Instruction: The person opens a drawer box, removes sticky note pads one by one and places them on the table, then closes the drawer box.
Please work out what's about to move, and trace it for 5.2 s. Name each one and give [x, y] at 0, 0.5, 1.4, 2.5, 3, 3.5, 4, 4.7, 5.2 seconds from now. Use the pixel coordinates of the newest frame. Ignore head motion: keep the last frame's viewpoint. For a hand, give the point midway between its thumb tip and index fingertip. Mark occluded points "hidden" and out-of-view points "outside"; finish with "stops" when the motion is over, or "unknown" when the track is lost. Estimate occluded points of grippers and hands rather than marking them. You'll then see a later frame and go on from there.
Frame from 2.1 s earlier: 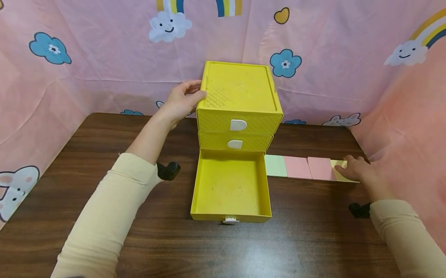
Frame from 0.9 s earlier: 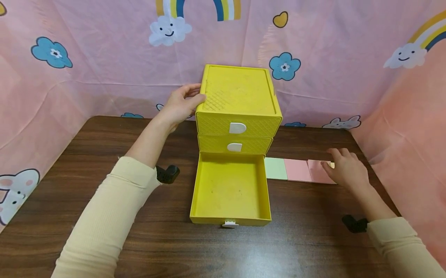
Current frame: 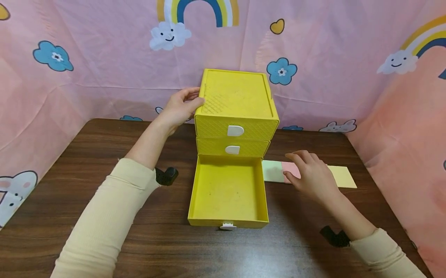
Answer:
right hand: [279, 164] [255, 176] [223, 213] [214, 233] [220, 227] [221, 227] [221, 225] [220, 225] [223, 217]

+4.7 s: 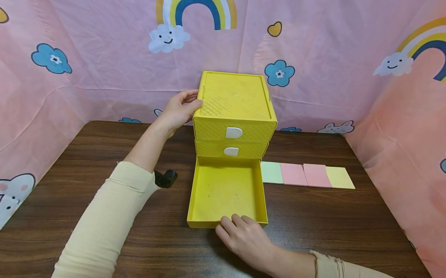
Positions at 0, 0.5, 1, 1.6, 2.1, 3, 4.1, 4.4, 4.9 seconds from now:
yellow plastic drawer: [228, 195] [228, 192] [229, 187] [230, 182] [229, 177] [227, 169] [226, 165] stops
right hand: [219, 226] [222, 219] [225, 209] [226, 198] [222, 189] [221, 175] [220, 166] stops

